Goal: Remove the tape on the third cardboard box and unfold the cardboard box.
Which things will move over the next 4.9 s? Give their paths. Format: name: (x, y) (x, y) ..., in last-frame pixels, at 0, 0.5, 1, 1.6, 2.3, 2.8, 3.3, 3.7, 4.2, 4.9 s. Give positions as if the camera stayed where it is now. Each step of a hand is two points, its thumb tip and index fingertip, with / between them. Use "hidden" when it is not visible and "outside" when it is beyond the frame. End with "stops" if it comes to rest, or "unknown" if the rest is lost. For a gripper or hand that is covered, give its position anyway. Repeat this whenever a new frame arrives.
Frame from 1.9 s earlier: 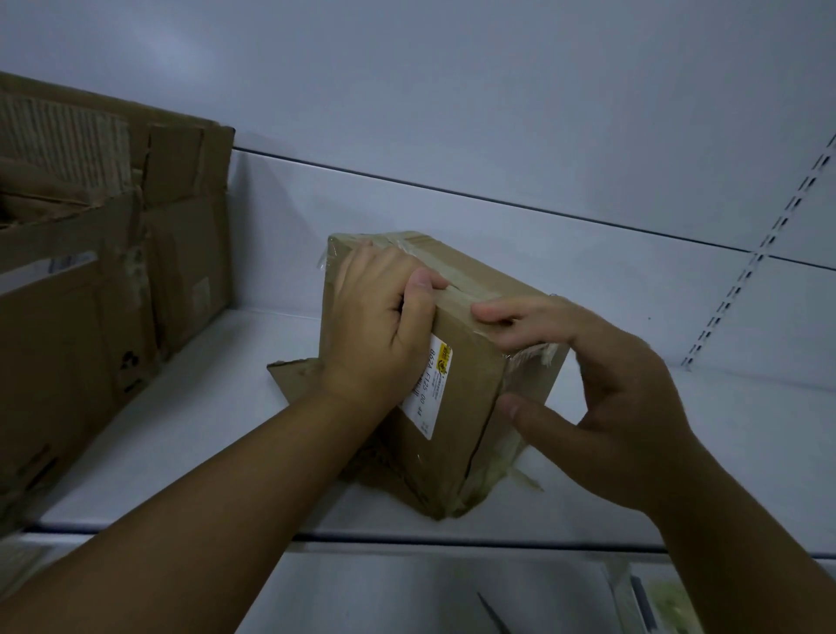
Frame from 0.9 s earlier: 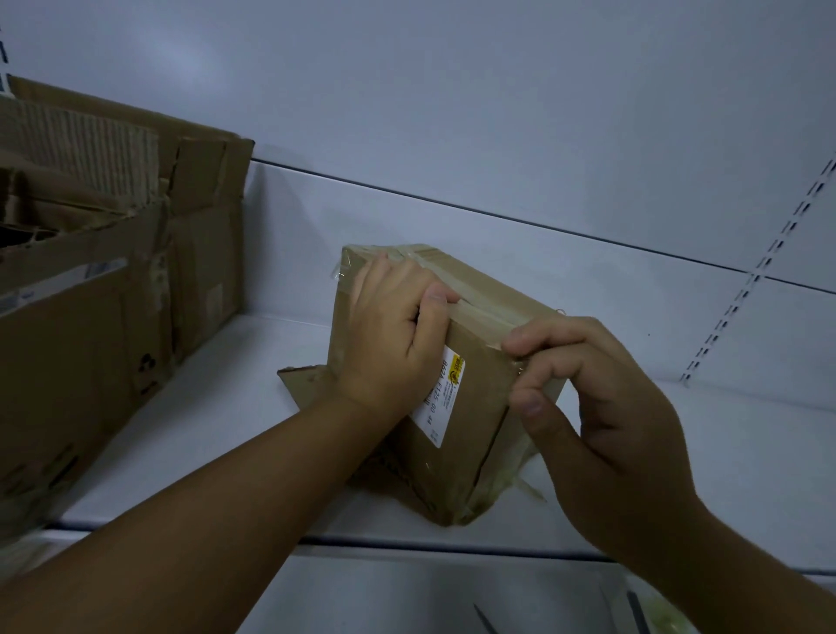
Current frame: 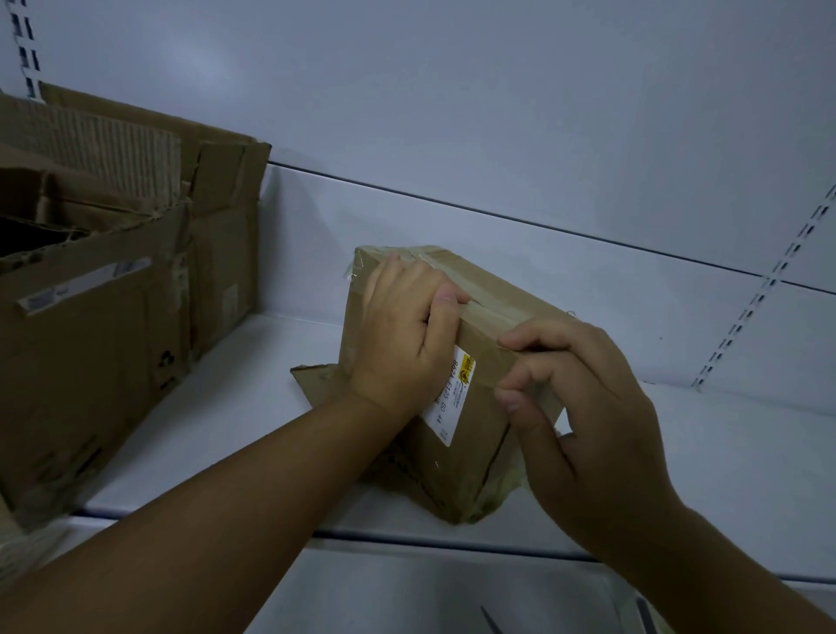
small brown cardboard box with labels: (452, 376) (451, 379) (459, 380) (461, 381) (491, 381) (513, 392) (464, 375) (501, 397) (514, 373) (515, 370)
strip of clear packing tape: (478, 309) (491, 312) (515, 315) (514, 308) (548, 308) (552, 320) (510, 299) (491, 312) (491, 312) (454, 275)
left hand: (431, 281)/(455, 303) (426, 281)/(456, 304) (431, 278)/(461, 303) (432, 284)/(465, 301) (542, 409)/(554, 314) (495, 429)/(546, 318) (394, 383)/(473, 319) (378, 346)/(467, 301) (468, 362)/(426, 295) (439, 297)/(419, 303)
right hand: (511, 373)/(506, 379) (522, 351)/(512, 356) (599, 320)/(545, 295) (529, 319)/(541, 330) (561, 290)/(562, 301) (580, 275)/(593, 288) (579, 303)/(571, 274) (542, 320)/(500, 293) (481, 327)/(474, 279) (469, 320)/(470, 275)

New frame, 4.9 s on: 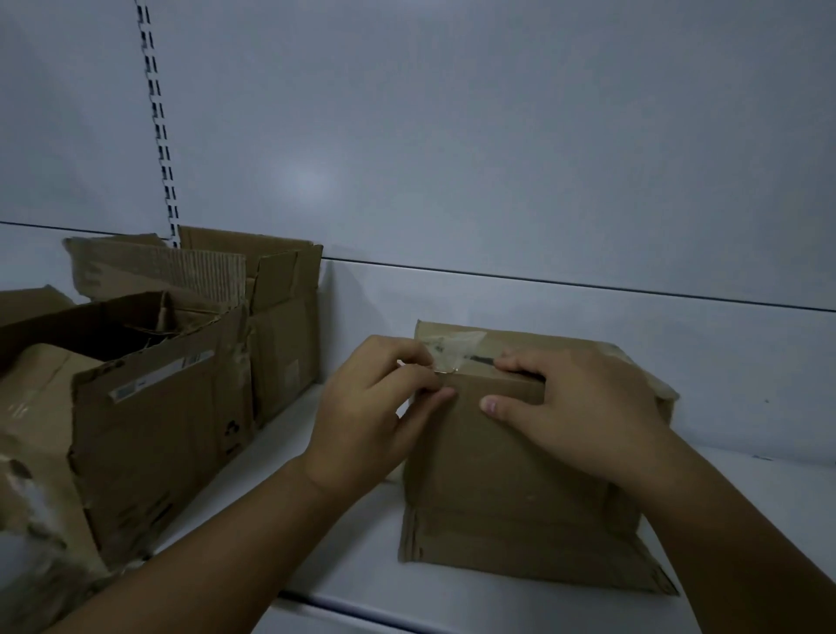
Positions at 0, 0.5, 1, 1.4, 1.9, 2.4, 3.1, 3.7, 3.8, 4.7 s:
small brown cardboard box with labels: (533, 444) (532, 450) (522, 468) (521, 462) (515, 466) (502, 462) (482, 468) (487, 459) (485, 459) (553, 497)
strip of clear packing tape: (455, 350) (443, 349) (479, 389) (508, 393) (495, 383) (499, 372) (457, 394) (495, 368) (507, 358) (493, 349)
left hand: (443, 372)/(427, 377) (405, 335)/(411, 346) (452, 332)/(488, 371) (535, 429)/(553, 376) (502, 384)/(538, 368) (445, 320)/(501, 355) (459, 357)/(479, 377) (455, 360)/(478, 378) (455, 358)/(478, 378) (436, 479)/(446, 415)
right hand: (476, 393)/(485, 345) (477, 395)/(480, 352) (546, 343)/(519, 377) (514, 341)/(540, 363) (516, 358)/(515, 359) (532, 316)/(539, 338) (437, 407)/(457, 394) (501, 354)/(500, 375) (517, 337)/(515, 356) (547, 309)/(527, 220)

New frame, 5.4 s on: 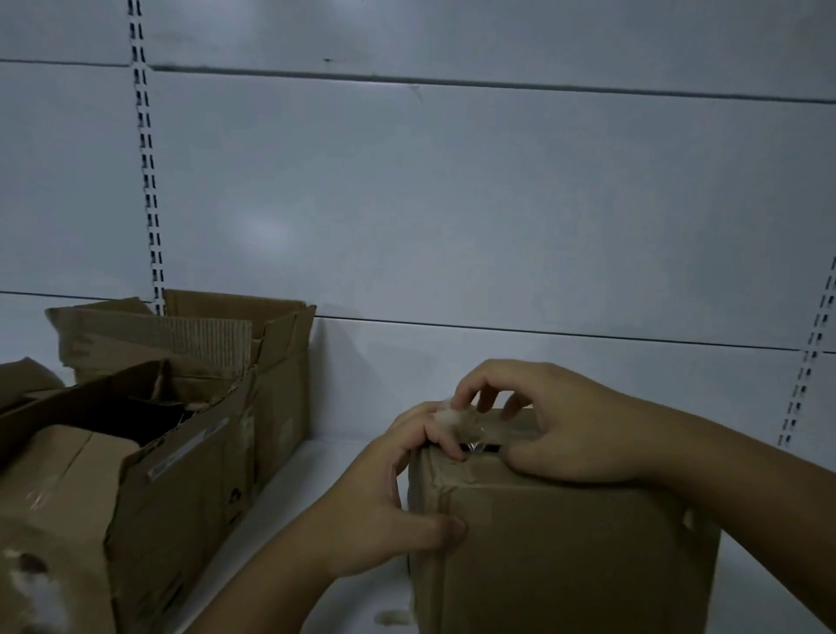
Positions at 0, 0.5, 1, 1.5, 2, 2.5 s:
small brown cardboard box with labels: (562, 536) (558, 541) (562, 537) (561, 537) (569, 551) (573, 548)
strip of clear packing tape: (468, 426) (492, 404) (528, 371) (562, 412) (553, 404) (543, 416)
left hand: (468, 528)/(468, 464) (470, 534)/(475, 475) (469, 535)/(474, 475) (462, 535)/(461, 474) (529, 390)/(530, 397) (551, 409)/(550, 406)
right hand: (488, 437)/(447, 415) (506, 390)/(498, 392) (548, 336)/(536, 349) (544, 423)/(522, 366) (542, 397)/(539, 352) (553, 399)/(539, 375)

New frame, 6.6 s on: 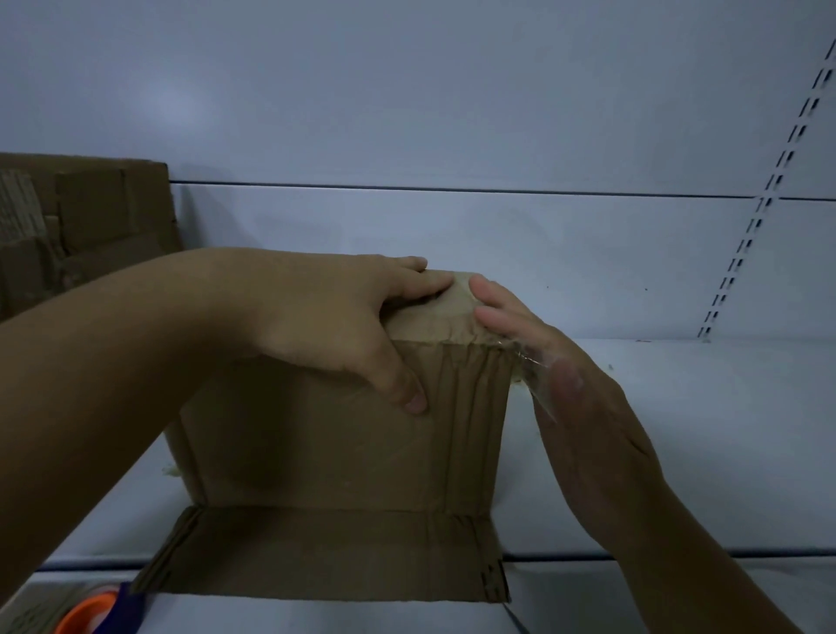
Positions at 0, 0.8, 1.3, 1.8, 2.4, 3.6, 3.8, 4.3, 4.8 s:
small brown cardboard box with labels: (342, 412) (344, 413) (352, 411) (363, 418) (373, 387) (314, 388) (337, 415) (424, 381) (438, 376)
strip of clear packing tape: (529, 370) (549, 326) (526, 330) (528, 360) (420, 359) (399, 370) (362, 406) (362, 406) (318, 337)
left hand: (412, 406)/(452, 290) (425, 413)/(470, 261) (426, 434)/(503, 264) (432, 392)/(500, 277) (372, 422)/(374, 318) (317, 419)/(349, 314) (272, 431)/(335, 353) (412, 421)/(386, 242) (301, 294)/(340, 277)
right hand: (518, 319)/(445, 275) (758, 273)/(594, 217) (535, 330)/(527, 353) (516, 281)/(511, 308) (443, 299)/(444, 324) (529, 250)/(466, 257) (517, 199)/(481, 206) (365, 204)/(358, 252) (422, 324)/(354, 295)

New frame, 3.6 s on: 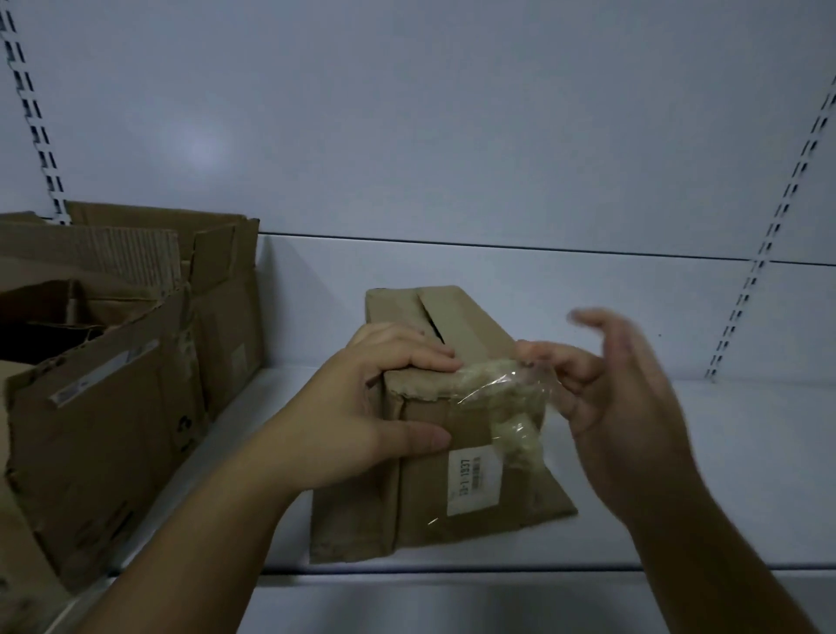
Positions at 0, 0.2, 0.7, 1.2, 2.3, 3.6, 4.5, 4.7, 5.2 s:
small brown cardboard box with labels: (441, 418) (456, 440) (532, 414) (527, 410) (561, 403) (537, 388) (532, 392) (526, 396) (519, 397)
strip of clear packing tape: (509, 405) (478, 434) (478, 434) (422, 376) (456, 350) (427, 339) (384, 344) (402, 349) (411, 363)
left hand: (450, 443)/(464, 359) (407, 453)/(453, 390) (531, 445)/(507, 307) (414, 340)/(448, 328) (514, 387)/(469, 326) (467, 355)/(437, 363) (353, 301)/(364, 304) (369, 281)/(421, 313) (417, 322)/(435, 336)
right hand: (622, 319)/(561, 318) (620, 285)/(582, 285) (493, 279)/(455, 306) (511, 367)/(461, 343) (546, 323)/(505, 312) (496, 358)/(484, 329) (499, 362)/(485, 336) (495, 361)/(486, 341) (428, 375)/(413, 303)

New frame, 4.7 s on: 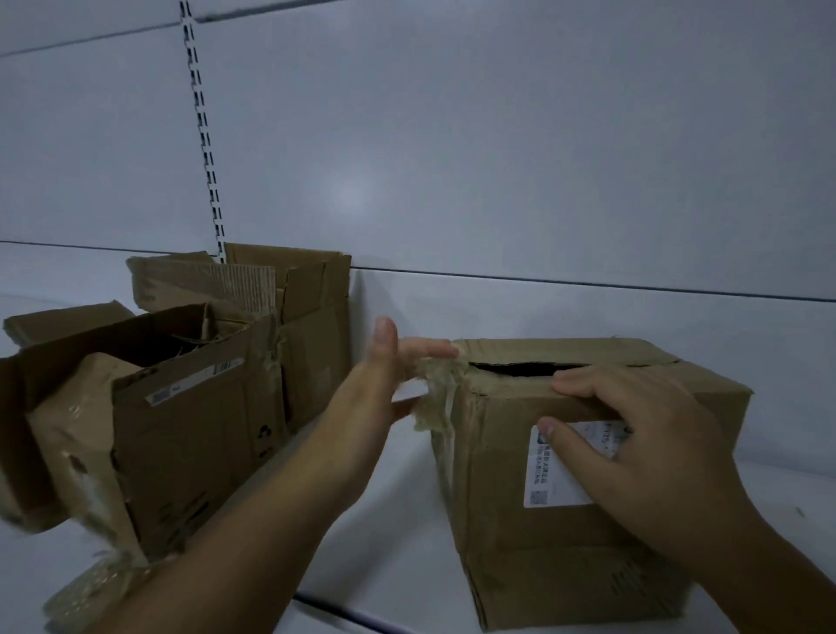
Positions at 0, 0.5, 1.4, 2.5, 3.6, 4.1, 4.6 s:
small brown cardboard box with labels: (585, 468) (557, 469) (536, 457) (531, 470) (510, 475) (464, 472) (464, 472)
strip of clear packing tape: (438, 390) (449, 405) (418, 396) (423, 410) (386, 377) (436, 287) (421, 357)
left hand: (395, 317)/(466, 353) (456, 363)/(476, 380) (408, 374)/(419, 364) (383, 364)/(401, 406) (333, 339)/(368, 365) (386, 289)/(469, 289) (414, 283)/(458, 277)
right hand: (542, 418)/(545, 392) (445, 423)/(454, 342) (471, 432)/(452, 349) (478, 415)/(456, 354) (452, 393)/(452, 349) (449, 309)/(451, 264) (481, 381)/(537, 286)

